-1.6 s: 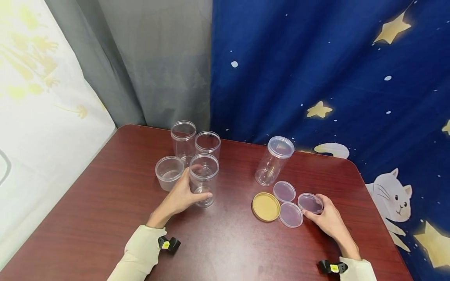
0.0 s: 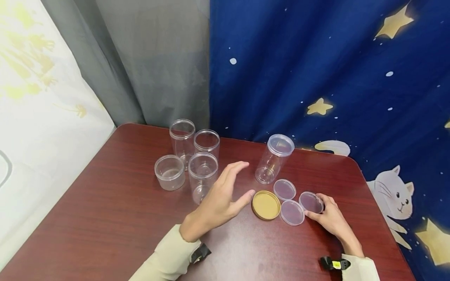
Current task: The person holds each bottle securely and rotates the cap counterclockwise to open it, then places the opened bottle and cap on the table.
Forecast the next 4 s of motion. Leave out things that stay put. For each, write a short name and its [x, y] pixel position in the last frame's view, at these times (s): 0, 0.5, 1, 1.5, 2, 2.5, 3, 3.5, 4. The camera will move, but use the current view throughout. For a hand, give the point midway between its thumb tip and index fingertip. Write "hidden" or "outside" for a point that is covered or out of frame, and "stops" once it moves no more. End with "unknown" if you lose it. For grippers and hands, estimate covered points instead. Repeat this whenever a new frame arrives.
tall clear plastic jar: [273, 162] [273, 162] [273, 162] [273, 162] [273, 162] [271, 161] [266, 167] [253, 170] [251, 172]
clear plastic screw lid: [281, 144] [281, 144] [281, 144] [281, 144] [281, 145] [278, 144] [273, 156] [260, 160] [257, 161]
left hand: [246, 178] [258, 169] [263, 160] [264, 158] [270, 157] [269, 158] [260, 170] [249, 172] [248, 174]

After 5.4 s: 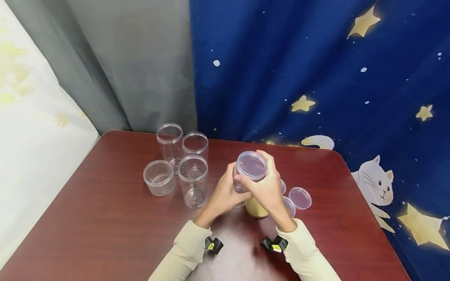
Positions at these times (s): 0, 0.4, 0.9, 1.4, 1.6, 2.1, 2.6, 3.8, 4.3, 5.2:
tall clear plastic jar: [246, 177] [245, 184] [244, 186] [245, 189] [244, 186] [240, 177] [239, 178] [243, 185] stops
clear plastic screw lid: [251, 165] [252, 167] [251, 169] [253, 172] [252, 169] [244, 158] [244, 159] [248, 167] stops
left hand: [244, 178] [246, 180] [246, 183] [248, 187] [246, 183] [239, 173] [238, 174] [244, 182] stops
right hand: [243, 164] [242, 166] [242, 169] [245, 171] [249, 167] [252, 161] [244, 162] [244, 167] [243, 171] [250, 167]

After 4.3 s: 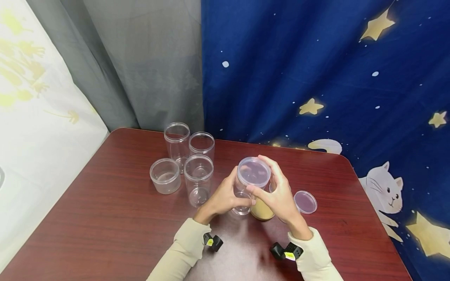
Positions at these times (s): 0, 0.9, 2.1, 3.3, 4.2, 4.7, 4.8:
tall clear plastic jar: [247, 188] [247, 186] [250, 183] [249, 189] [246, 179] stops
left hand: [249, 186] [249, 184] [249, 181] [251, 188] [245, 177] stops
right hand: [249, 172] [256, 169] [251, 168] [249, 173] [256, 166] [251, 166] [250, 166]

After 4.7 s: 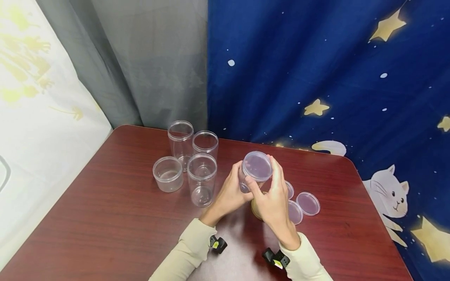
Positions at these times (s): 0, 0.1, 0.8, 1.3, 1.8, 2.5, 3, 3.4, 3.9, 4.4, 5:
tall clear plastic jar: [251, 177] [252, 177] [251, 178] [252, 178] [251, 176] [251, 175] [247, 169] [247, 164] [243, 160] stops
clear plastic screw lid: [257, 165] [258, 166] [258, 169] [267, 166] [279, 165] [281, 165] [282, 165] [282, 167] [278, 170] [272, 174] [266, 177]
left hand: [248, 177] [248, 177] [251, 179] [251, 180] [249, 178] [248, 177] [244, 170] [245, 164] [241, 160] [239, 159] [237, 161]
right hand: [255, 167] [254, 167] [252, 166] [261, 165] [273, 164] [278, 179] [277, 177] [279, 168] [274, 167] [271, 174] [263, 177]

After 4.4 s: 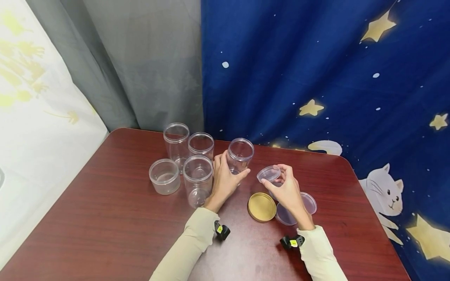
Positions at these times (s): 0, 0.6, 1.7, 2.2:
clear plastic screw lid: [269, 174] [262, 178] [256, 184] [255, 183]
right hand: [267, 174] [259, 178] [254, 183] [253, 184]

